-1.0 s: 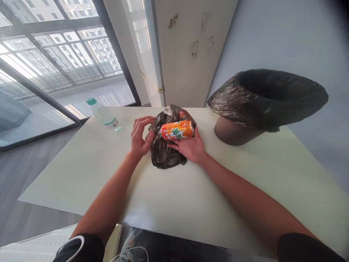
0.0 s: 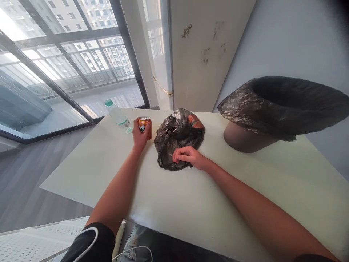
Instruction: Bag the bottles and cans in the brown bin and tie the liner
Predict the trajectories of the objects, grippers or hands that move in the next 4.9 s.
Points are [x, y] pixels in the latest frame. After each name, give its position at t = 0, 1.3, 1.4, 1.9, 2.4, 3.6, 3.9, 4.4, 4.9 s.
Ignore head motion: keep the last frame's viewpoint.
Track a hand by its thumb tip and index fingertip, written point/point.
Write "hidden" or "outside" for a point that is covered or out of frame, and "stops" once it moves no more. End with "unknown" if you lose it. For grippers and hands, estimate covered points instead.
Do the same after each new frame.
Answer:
loose black plastic bag: [178, 138] [178, 138] [178, 138] [178, 138] [178, 138] [180, 135] [184, 136] [185, 137] [185, 133]
left hand: [149, 123]/[143, 119] [150, 123]/[146, 119] [150, 123]/[146, 119] [150, 123]/[146, 119] [150, 123]/[146, 119] [150, 125]/[143, 116] [175, 136]/[178, 129] [173, 138]/[177, 137] [176, 144]/[186, 136]
right hand: [177, 157]/[177, 163] [176, 158]/[176, 162] [176, 158]/[176, 162] [176, 158]/[176, 162] [176, 159]/[176, 162] [178, 147]/[178, 152] [179, 148]/[176, 149] [182, 146]/[184, 143] [184, 144]/[186, 136]

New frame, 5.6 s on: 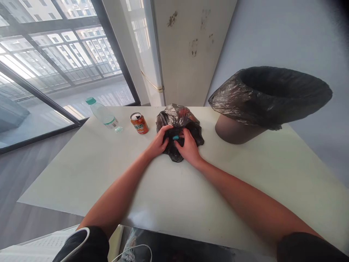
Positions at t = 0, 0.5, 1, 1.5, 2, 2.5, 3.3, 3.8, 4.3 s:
clear plastic bottle with teal cap: [176, 136] [176, 136] [174, 135] [173, 138] [173, 136] [171, 137] [168, 136] [153, 128] hidden
loose black plastic bag: [179, 129] [179, 128] [178, 129] [179, 128] [178, 128] [178, 127] [178, 130] [177, 133] [174, 134]
left hand: [166, 139]/[173, 127] [165, 138]/[171, 128] [166, 136]/[172, 132] [166, 138]/[172, 129] [168, 139]/[171, 127] [173, 141]/[171, 127] [175, 143]/[170, 126] [160, 138]/[158, 117] unknown
right hand: [176, 141]/[178, 130] [176, 141]/[177, 129] [174, 138]/[179, 135] [173, 141]/[171, 136] [175, 142]/[171, 136] [181, 145]/[175, 133] [175, 140]/[175, 126] [181, 133]/[179, 129] [180, 137]/[178, 134]

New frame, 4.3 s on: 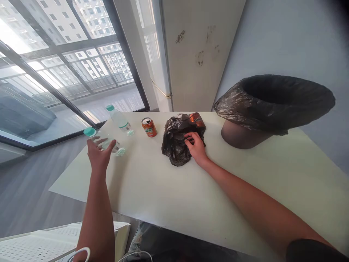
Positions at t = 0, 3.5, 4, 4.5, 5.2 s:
orange soda can: [195, 119] [204, 148] [186, 138] [142, 134] [134, 151]
loose black plastic bag: [181, 138] [178, 153] [175, 159] [170, 163] [176, 193]
right hand: [186, 140]/[184, 138] [210, 136]/[185, 134] [197, 151]/[187, 123] [185, 168]/[169, 166] [201, 185]/[189, 197]

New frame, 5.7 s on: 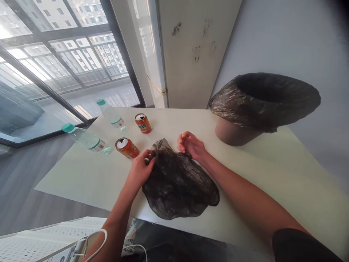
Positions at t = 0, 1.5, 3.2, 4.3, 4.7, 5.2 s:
loose black plastic bag: [177, 182] [182, 150] [189, 146] [179, 151] [171, 156] [177, 158]
left hand: [156, 157]/[156, 156] [175, 129]/[178, 122] unknown
right hand: [190, 139]/[182, 140] [192, 126]/[193, 125] [201, 124]/[200, 122] [195, 129]/[188, 122] [186, 130]/[178, 135] [191, 147]/[181, 141]

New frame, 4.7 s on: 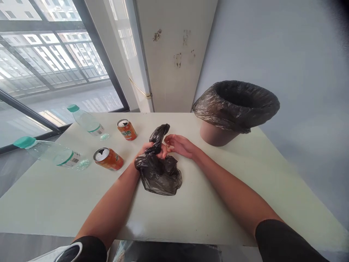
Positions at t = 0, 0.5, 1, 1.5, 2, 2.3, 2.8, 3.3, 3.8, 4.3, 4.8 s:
loose black plastic bag: [159, 166] [164, 168] [170, 144] [163, 150] [181, 132] [185, 130] [187, 141] [170, 150] [171, 140] [176, 139] [176, 143]
left hand: [156, 144]/[159, 154] [168, 166]/[166, 166] [165, 158]/[166, 158] [164, 140]/[170, 152] [168, 160]/[167, 160] [164, 156]/[163, 154] [167, 147]/[168, 153] [167, 160]/[172, 160] [163, 153]/[160, 149] [168, 157]/[168, 154] [166, 158]/[169, 156]
right hand: [173, 136]/[165, 141] [178, 153]/[168, 148] [191, 124]/[189, 129] [168, 143]/[166, 145] [186, 124]/[182, 124] [178, 131]/[175, 129] [174, 134]/[173, 135] [177, 139]/[173, 137] [179, 131]/[182, 127] [175, 140]/[169, 134] [186, 126]/[180, 125]

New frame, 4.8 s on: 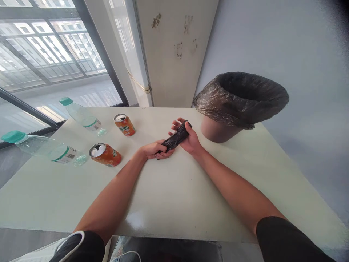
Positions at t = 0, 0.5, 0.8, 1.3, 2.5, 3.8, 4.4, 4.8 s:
loose black plastic bag: [176, 139] [173, 143] [172, 148] [175, 138] [168, 145] [172, 132] stops
left hand: [165, 154]/[168, 152] [171, 148]/[172, 153] [172, 148]/[178, 151] [174, 144]/[170, 148] [170, 149]/[172, 147] [170, 131]/[168, 138] stops
right hand: [186, 121]/[179, 120] [184, 120]/[182, 128] [180, 126]/[177, 133] [189, 117]/[182, 122] [169, 135]/[164, 131] [175, 124]/[176, 129] [175, 124]/[175, 129] [169, 129]/[172, 138]

